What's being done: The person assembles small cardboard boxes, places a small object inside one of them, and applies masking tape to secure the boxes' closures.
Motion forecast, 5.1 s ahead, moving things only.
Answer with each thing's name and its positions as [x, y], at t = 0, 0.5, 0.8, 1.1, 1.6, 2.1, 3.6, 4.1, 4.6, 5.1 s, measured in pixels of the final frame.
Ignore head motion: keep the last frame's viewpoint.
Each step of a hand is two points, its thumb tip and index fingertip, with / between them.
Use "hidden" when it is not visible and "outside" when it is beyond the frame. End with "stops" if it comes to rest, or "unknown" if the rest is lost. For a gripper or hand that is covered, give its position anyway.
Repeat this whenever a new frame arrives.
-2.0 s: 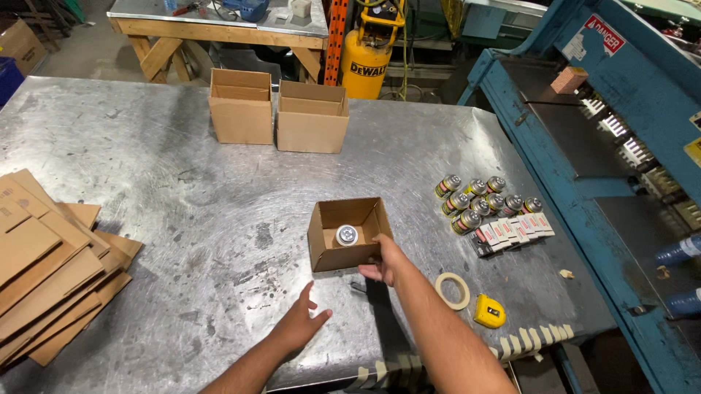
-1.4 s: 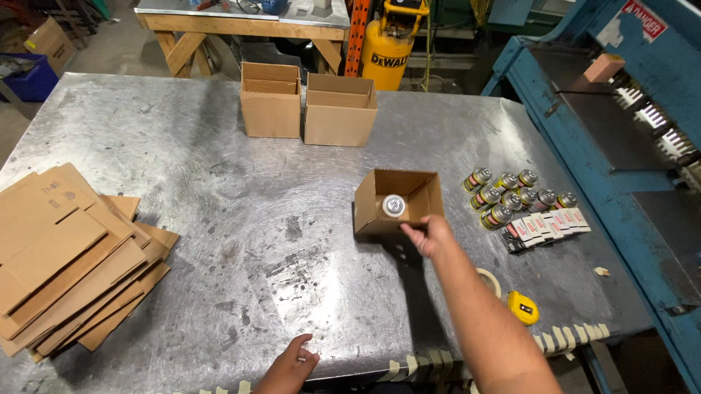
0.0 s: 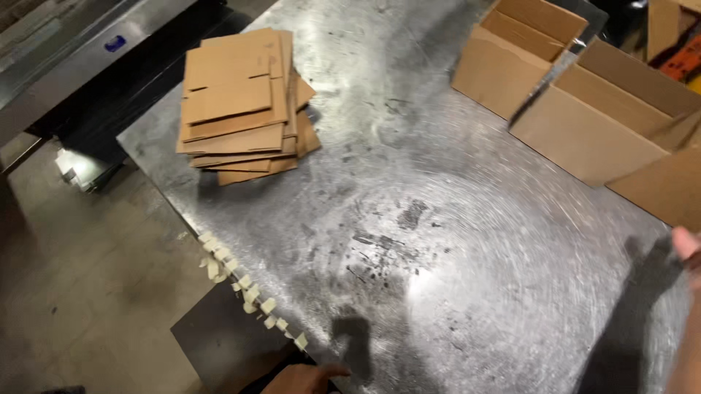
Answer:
small cardboard box: [227, 83] [217, 81] [220, 82] [222, 79] [214, 68] [417, 219] [392, 339] [390, 333] [400, 338] [390, 327]
left hand: [348, 391]/[351, 370] [194, 126]/[201, 127] [213, 108]/[196, 110] [217, 107]/[205, 102] [192, 92]/[196, 90] [372, 216]/[381, 179] [352, 354]/[372, 320] [383, 327]/[385, 321] [355, 312]/[412, 314] [396, 315]/[421, 309]
right hand: [689, 247]/[678, 237] [479, 359]/[465, 352] [474, 346]/[461, 337] [424, 342]/[413, 336] [471, 333]/[447, 319] [439, 257]/[492, 255] [443, 359]/[462, 365] [435, 355]/[481, 357] [423, 355]/[460, 327] [416, 350]/[444, 322]

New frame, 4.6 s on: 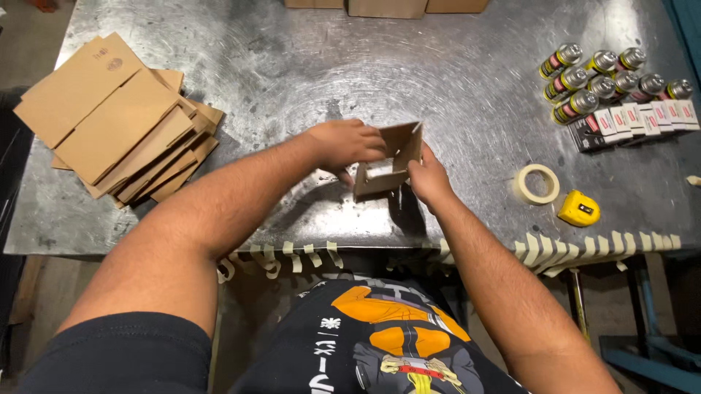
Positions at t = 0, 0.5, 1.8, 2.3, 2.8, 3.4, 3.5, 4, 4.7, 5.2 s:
small cardboard box: [388, 161] [377, 161] [373, 170] [370, 169] [366, 164] [228, 185] [214, 188] [204, 185] [205, 186] [251, 168]
masking tape strip: hidden hidden hidden hidden [194, 268] [194, 268] [194, 268] [203, 255] [170, 249] [215, 138]
left hand: [348, 190]/[382, 157] [374, 167]/[385, 151] [358, 157]/[380, 152] [370, 171]/[375, 155] [360, 170]/[346, 145] [178, 272]/[177, 276] [178, 266]/[180, 282] [203, 266]/[199, 265] [158, 261]/[165, 261] [209, 140]/[202, 147]
right hand: [408, 165]/[413, 138] [401, 164]/[403, 140] [385, 178]/[392, 150] [366, 191]/[383, 149] [368, 191]/[364, 140] [230, 206]/[206, 154] [215, 210]/[191, 158] [204, 202]/[183, 153] [205, 205]/[182, 154] [249, 185]/[231, 133]

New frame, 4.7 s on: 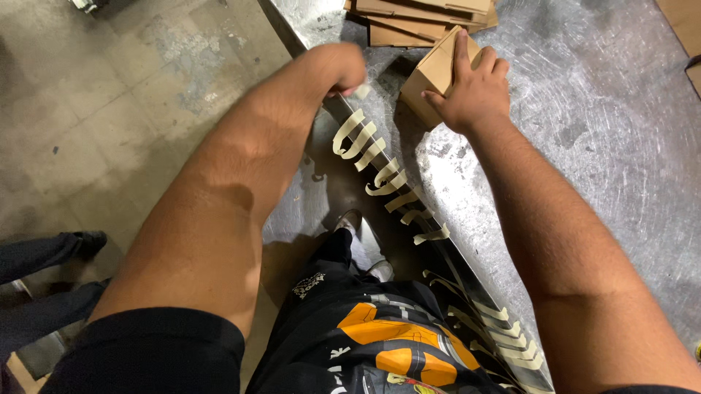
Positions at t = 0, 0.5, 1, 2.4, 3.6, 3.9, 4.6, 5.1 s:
small cardboard box: [440, 77] [490, 107] [589, 184] [585, 222] [595, 234] [587, 230] [596, 222] [596, 222]
masking tape strip: [359, 92] [509, 51] [681, 167] [624, 218] [640, 239] [646, 229] [619, 212] [608, 209]
left hand: [341, 90]/[341, 94] [502, 46]/[489, 44] [667, 164]/[672, 149] [629, 217]/[621, 217] [634, 228]/[624, 216] [648, 182]/[625, 206] [622, 203]/[606, 181] [591, 196]/[583, 180]
right hand: [421, 90]/[464, 29] [470, 118]/[518, 60] [569, 196]/[626, 156] [566, 225]/[613, 203] [658, 248]/[654, 243] [688, 246]/[683, 243] [626, 219]/[631, 218] [631, 223]/[640, 225]

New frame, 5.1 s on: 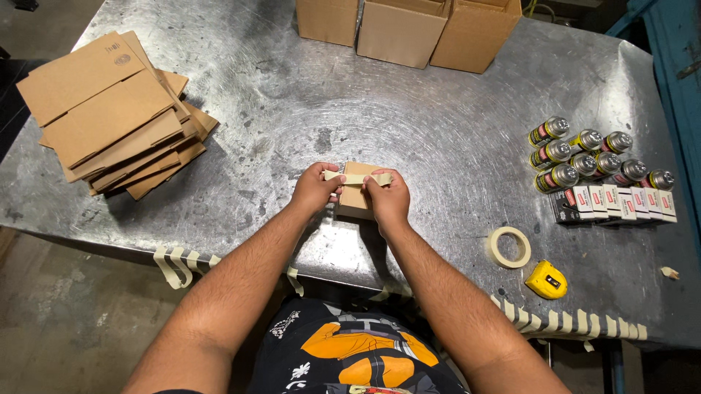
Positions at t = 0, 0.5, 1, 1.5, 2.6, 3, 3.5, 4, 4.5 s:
masking tape strip: [356, 178] [353, 181] [353, 180] [358, 182] [372, 184] stops
left hand: [343, 178]/[336, 171] [338, 180]/[329, 173] [342, 177]/[331, 178] [330, 174]/[320, 160] [369, 221]/[369, 158] [368, 220]/[375, 167] [369, 218]/[379, 177] stops
right hand: [367, 178]/[375, 173] [364, 183]/[370, 176] [366, 182]/[371, 176] [368, 184]/[374, 179] [384, 180]/[383, 179] [392, 186]/[393, 184] [389, 187]/[392, 187] [389, 192]/[381, 207] [377, 182]/[389, 174]

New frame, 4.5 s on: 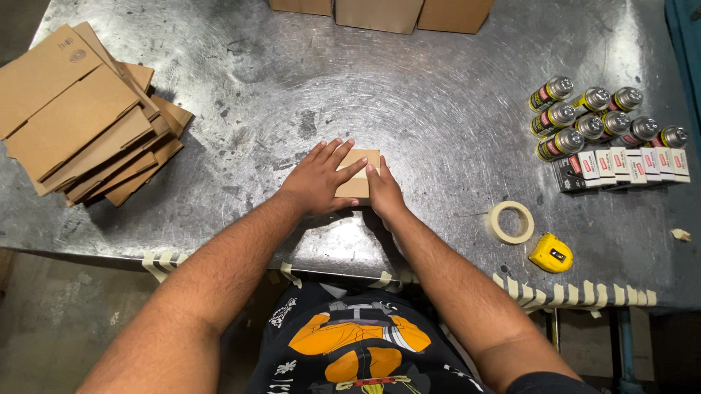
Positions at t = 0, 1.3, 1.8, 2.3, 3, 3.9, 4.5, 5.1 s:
small cardboard box: [357, 175] [372, 169] [371, 169] [367, 171] [368, 170] [366, 173] [373, 172] [375, 168]
small black and white product carton: [570, 173] [570, 173] [570, 173] [572, 168] [534, 176] [367, 168] [372, 175] [372, 175]
left hand: [358, 205]/[364, 161] [360, 177]/[348, 167] [356, 183]/[356, 161] [358, 191]/[345, 163] [360, 194]/[343, 162] [364, 195]/[345, 165] [363, 198]/[353, 162] [379, 189]/[380, 139]
right hand: [365, 167]/[378, 156] [387, 173]/[396, 166] [517, 169]/[541, 162] [562, 183]/[590, 173] [528, 196]/[550, 199] [385, 177]/[392, 174] [392, 196]/[404, 172] [390, 201]/[387, 176]

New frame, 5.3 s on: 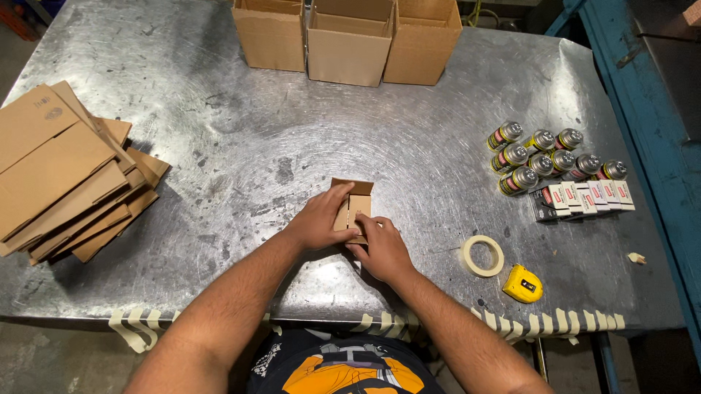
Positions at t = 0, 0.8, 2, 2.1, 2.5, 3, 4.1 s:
small cardboard box: [352, 211] [344, 215] [230, 224] [203, 233] [156, 238] [161, 240] [146, 242]
left hand: [356, 233]/[353, 184] [339, 221]/[337, 208] [105, 309]/[82, 319] [111, 311]/[94, 326] [138, 312]/[139, 320] [148, 325]/[149, 323] [155, 363]/[166, 360]
right hand: [352, 246]/[356, 220] [354, 220]/[348, 207] [202, 265]/[207, 228] [173, 274]/[176, 237] [114, 283]/[117, 246] [115, 284]/[117, 244] [91, 287]/[62, 240]

